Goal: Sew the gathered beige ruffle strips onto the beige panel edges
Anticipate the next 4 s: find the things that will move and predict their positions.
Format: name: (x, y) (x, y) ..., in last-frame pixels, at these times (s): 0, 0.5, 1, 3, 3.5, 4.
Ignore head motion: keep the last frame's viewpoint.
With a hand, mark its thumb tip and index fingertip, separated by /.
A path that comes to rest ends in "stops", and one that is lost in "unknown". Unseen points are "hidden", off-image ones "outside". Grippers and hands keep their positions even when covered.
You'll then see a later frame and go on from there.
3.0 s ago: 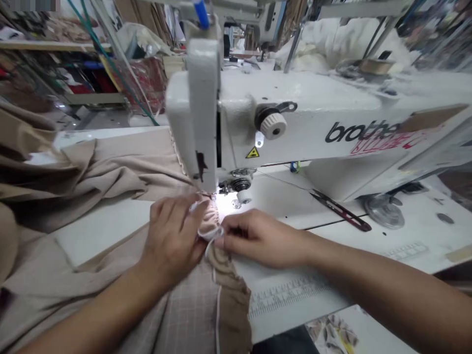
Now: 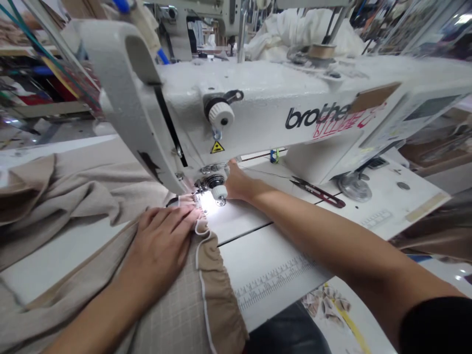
beige checked fabric panel: (103, 251) (72, 277) (99, 281) (99, 281) (99, 281) (101, 261)
gathered beige ruffle strip: (214, 275) (221, 270) (225, 275) (211, 339) (207, 273) (210, 281)
left hand: (189, 227)/(200, 213) (171, 292)/(178, 263) outside unknown

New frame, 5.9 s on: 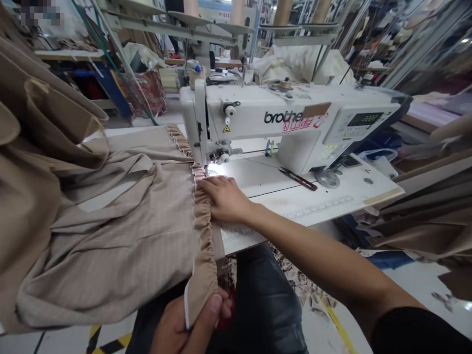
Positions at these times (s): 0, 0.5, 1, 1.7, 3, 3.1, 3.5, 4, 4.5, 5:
beige checked fabric panel: (129, 231) (129, 231) (129, 231) (143, 198) (143, 206) (142, 206) (137, 201) (137, 203) (138, 201) (143, 201)
gathered beige ruffle strip: (204, 241) (207, 231) (210, 222) (213, 220) (214, 223) (213, 222) (209, 220) (213, 212) (210, 211) (214, 211)
right hand: (205, 209)/(197, 185) (237, 240)/(227, 221) (221, 242)/(215, 227) (219, 225)/(215, 211) (227, 183)/(221, 182) (226, 192)/(219, 193) (212, 206)/(213, 196) (222, 201)/(208, 196) stops

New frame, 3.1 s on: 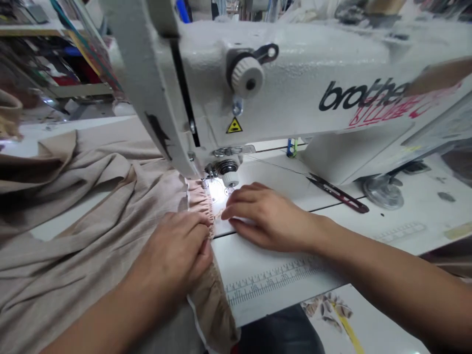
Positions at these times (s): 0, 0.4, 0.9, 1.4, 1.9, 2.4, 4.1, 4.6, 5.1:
beige checked fabric panel: (111, 236) (103, 230) (104, 232) (105, 228) (112, 228) (114, 220) (99, 238) stops
gathered beige ruffle strip: (210, 275) (205, 269) (212, 255) (207, 251) (212, 252) (211, 253) hidden (218, 282) (212, 259)
left hand: (206, 233)/(210, 237) (206, 235)/(207, 241) (203, 253)/(215, 253) (208, 250)/(209, 214) (220, 248)/(211, 211) (215, 238)/(209, 205) unknown
right hand: (232, 220)/(220, 220) (211, 240)/(213, 217) (225, 234)/(205, 223) (220, 239)/(204, 225) (221, 239)/(208, 222) (216, 229)/(207, 209) (232, 337)/(204, 268) (245, 309)/(217, 270) (228, 266)/(212, 240)

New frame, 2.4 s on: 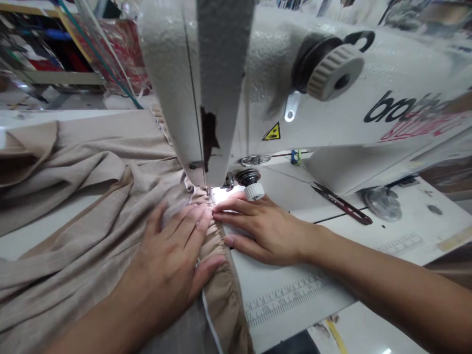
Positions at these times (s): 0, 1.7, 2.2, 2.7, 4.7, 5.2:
beige checked fabric panel: (103, 231) (83, 254) stops
gathered beige ruffle strip: (220, 270) hidden (231, 308) (221, 278) (208, 302) (215, 295)
right hand: (225, 243)/(213, 218) outside/(221, 297) (263, 340)/(228, 292) (240, 288)/(220, 255) (216, 295)/(197, 234) (270, 342)/(244, 291)

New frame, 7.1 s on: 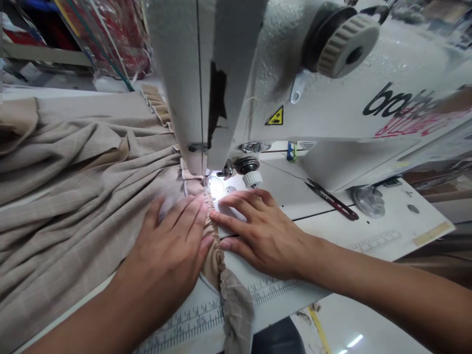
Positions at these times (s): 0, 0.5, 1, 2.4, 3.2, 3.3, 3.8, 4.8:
beige checked fabric panel: (96, 192) (97, 177) (74, 195) outside outside outside outside outside
gathered beige ruffle strip: (215, 256) (213, 230) (215, 231) (168, 264) (125, 266) (134, 261) (133, 258) (32, 315)
left hand: (208, 233)/(209, 207) (207, 206)/(204, 185) (212, 222)/(202, 219) unknown
right hand: (219, 243)/(209, 213) (219, 218)/(212, 198) (330, 207)/(323, 203) unknown

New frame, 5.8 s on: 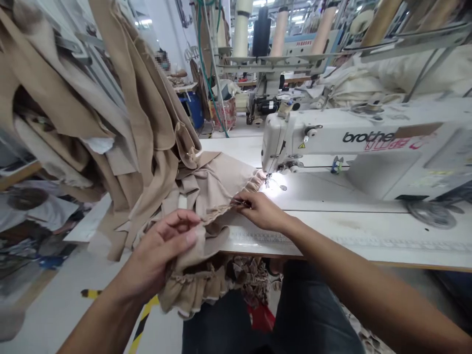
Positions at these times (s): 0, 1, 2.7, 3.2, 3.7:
beige checked fabric panel: (206, 202) (196, 203) (180, 205) stops
gathered beige ruffle strip: (218, 216) (222, 208) (198, 193) stops
dark red thread snips: (240, 203) (253, 250) (369, 205) (362, 201) (355, 197)
left hand: (198, 233)/(195, 222) (237, 241)/(235, 220) (259, 217)/(258, 214) (262, 221)/(258, 217) (161, 210)/(154, 200)
right hand: (237, 207)/(231, 204) (244, 235)/(250, 263) (381, 212)/(383, 201) unknown

